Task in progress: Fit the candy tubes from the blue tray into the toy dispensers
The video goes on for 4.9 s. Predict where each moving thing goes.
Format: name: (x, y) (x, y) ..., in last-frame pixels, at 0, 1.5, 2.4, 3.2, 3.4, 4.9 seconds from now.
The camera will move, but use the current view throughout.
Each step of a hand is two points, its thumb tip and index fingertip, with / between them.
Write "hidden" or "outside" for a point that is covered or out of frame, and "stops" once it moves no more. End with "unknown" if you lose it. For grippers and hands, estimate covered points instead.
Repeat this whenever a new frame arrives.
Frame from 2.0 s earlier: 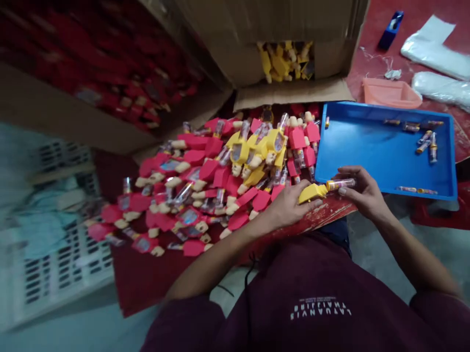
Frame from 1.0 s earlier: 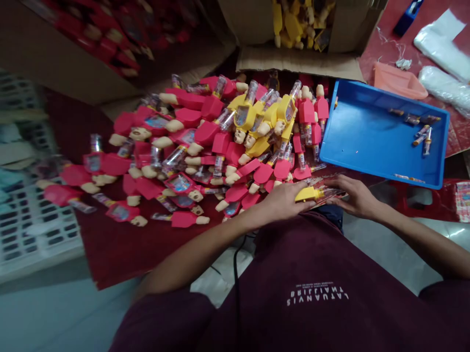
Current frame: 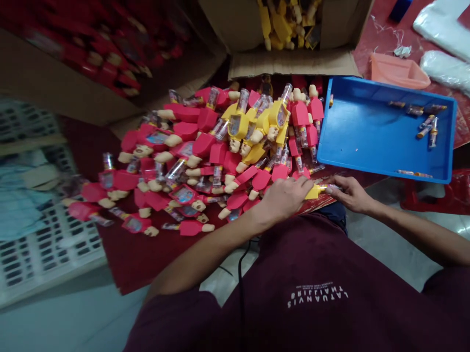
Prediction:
yellow toy dispenser: (311, 193) (254, 113) stops
yellow toy dispenser: hidden (284, 53) (309, 179) (294, 207) (296, 209) (294, 179)
clear candy tube: (328, 188) (267, 92) stops
clear candy tube: hidden (379, 124) (344, 171) (315, 205) (314, 208) (318, 171)
left hand: (206, 197)/(207, 189) (208, 11)/(209, 35) (206, 193)/(204, 174) (201, 219)/(198, 198) (203, 222)/(201, 202) (193, 190)/(190, 173)
right hand: (224, 191)/(221, 191) (309, 125)/(318, 123) (235, 184)/(231, 173) (224, 211)/(216, 204) (223, 214)/(217, 206) (225, 174)/(224, 166)

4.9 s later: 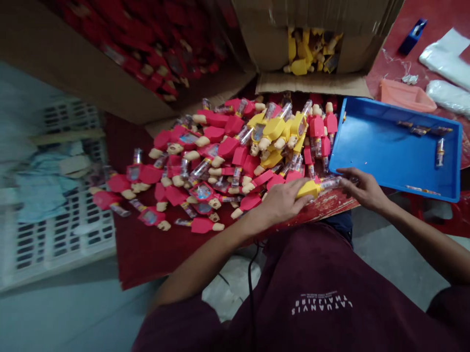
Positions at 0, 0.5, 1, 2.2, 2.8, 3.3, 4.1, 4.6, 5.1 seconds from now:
yellow toy dispenser: (308, 190) (253, 137) hidden hidden hidden hidden hidden hidden hidden
yellow toy dispenser: (299, 66) (299, 66) (314, 56) (328, 197) (328, 203) (321, 202) (351, 73) (314, 92) (314, 92)
clear candy tube: (331, 183) (274, 134) hidden hidden hidden hidden hidden hidden hidden
clear candy tube: hidden hidden hidden (337, 186) (342, 191) (339, 194) (301, 149) (284, 136) hidden
left hand: (211, 194)/(208, 178) (182, 105)/(174, 103) (203, 73)/(199, 62) (224, 208)/(217, 193) (224, 210)/(217, 197) (219, 210)/(212, 195) (213, 102)/(204, 100) unknown
right hand: (242, 181)/(239, 174) (329, 155)/(329, 158) (321, 126)/(317, 133) (240, 203)/(236, 192) (239, 200)/(236, 199) (231, 201)/(227, 195) (312, 142)/(314, 140) (307, 139)/(313, 137) unknown

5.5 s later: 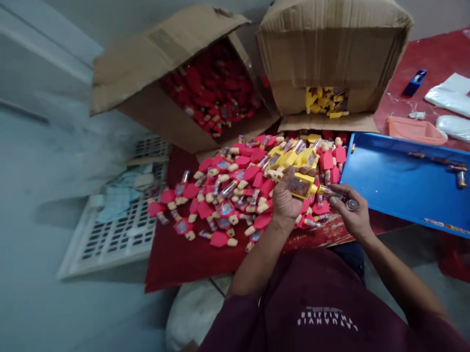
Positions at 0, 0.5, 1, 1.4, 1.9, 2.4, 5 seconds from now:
yellow toy dispenser: (301, 186) (284, 199) (284, 208) (284, 208) (281, 209) (284, 207) hidden
clear candy tube: (328, 192) (310, 207) (312, 215) (311, 216) (308, 221) (313, 223) hidden
left hand: (195, 165)/(195, 170) (182, 194)/(183, 196) (187, 197)/(188, 199) (192, 196)/(192, 198) (199, 195)/(197, 196) (200, 191)/(198, 193) (252, 123)/(247, 118)
right hand: (231, 199)/(231, 189) (213, 221)/(213, 212) (215, 223)/(216, 215) (215, 221)/(217, 212) (216, 219)/(218, 224) (220, 216)/(220, 224) (292, 180)/(290, 176)

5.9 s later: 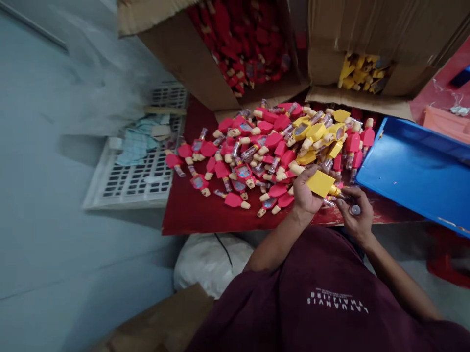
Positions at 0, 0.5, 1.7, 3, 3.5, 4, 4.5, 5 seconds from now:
yellow toy dispenser: (320, 183) (328, 193) (318, 191) (390, 141) (373, 148) stops
yellow toy dispenser: hidden hidden hidden hidden hidden (361, 125) (407, 216) (384, 239)
clear candy tube: (342, 196) (349, 207) (342, 207) (330, 180) hidden hidden hidden hidden
clear candy tube: hidden hidden hidden hidden (430, 208) (440, 205) (461, 216) (431, 242)
left hand: (216, 167)/(218, 172) (228, 171)/(225, 171) (219, 162)/(220, 166) (260, 109)/(247, 115) unknown
right hand: (238, 203)/(242, 194) (240, 195)/(237, 198) (241, 199)/(243, 192) (372, 195)/(375, 195) (347, 193)/(361, 191) (340, 178)/(353, 182) (319, 179)/(315, 173) (288, 207)/(287, 198)

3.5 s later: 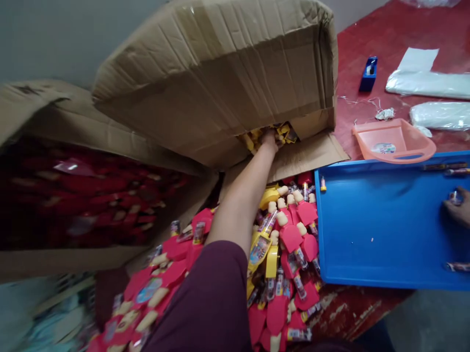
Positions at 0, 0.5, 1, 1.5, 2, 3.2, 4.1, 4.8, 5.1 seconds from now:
yellow toy dispenser: hidden (292, 152) (381, 271) (389, 285) (396, 305) (416, 312) (429, 317) (425, 328) (424, 322)
clear candy tube: (455, 198) outside hidden hidden outside outside outside outside outside
right hand: (341, 205)/(354, 192) (323, 217)/(342, 212) outside outside outside outside outside outside outside

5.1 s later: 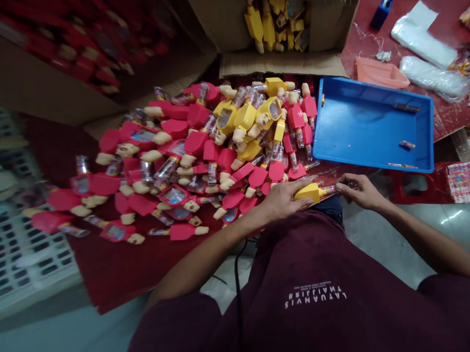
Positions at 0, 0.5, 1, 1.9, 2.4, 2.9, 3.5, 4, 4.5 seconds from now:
yellow toy dispenser: (307, 194) (308, 196) (314, 193) (314, 107) (321, 102) stops
yellow toy dispenser: (253, 24) (253, 24) (253, 24) (253, 24) (253, 24) outside (379, 194) (350, 195) (341, 202)
clear candy tube: (330, 190) (333, 191) (338, 185) (321, 103) (330, 41) stops
clear candy tube: (407, 145) (407, 145) (407, 145) (407, 145) (390, 129) (426, 130) hidden hidden hidden
left hand: (212, 200)/(212, 183) (216, 200)/(216, 192) (219, 197)/(220, 193) (180, 96)/(171, 79) (169, 53)/(158, 49) (188, 24)/(177, 21) (266, 160)/(260, 150) (240, 187)/(240, 178) (234, 192)/(234, 179)
right hand: (235, 188)/(234, 189) (235, 194)/(231, 187) (238, 191)/(234, 181) (289, 149)/(288, 147) (301, 145)/(300, 147) (294, 145)/(296, 140) (293, 156)/(293, 147) (262, 182)/(257, 172) (253, 181)/(249, 176)

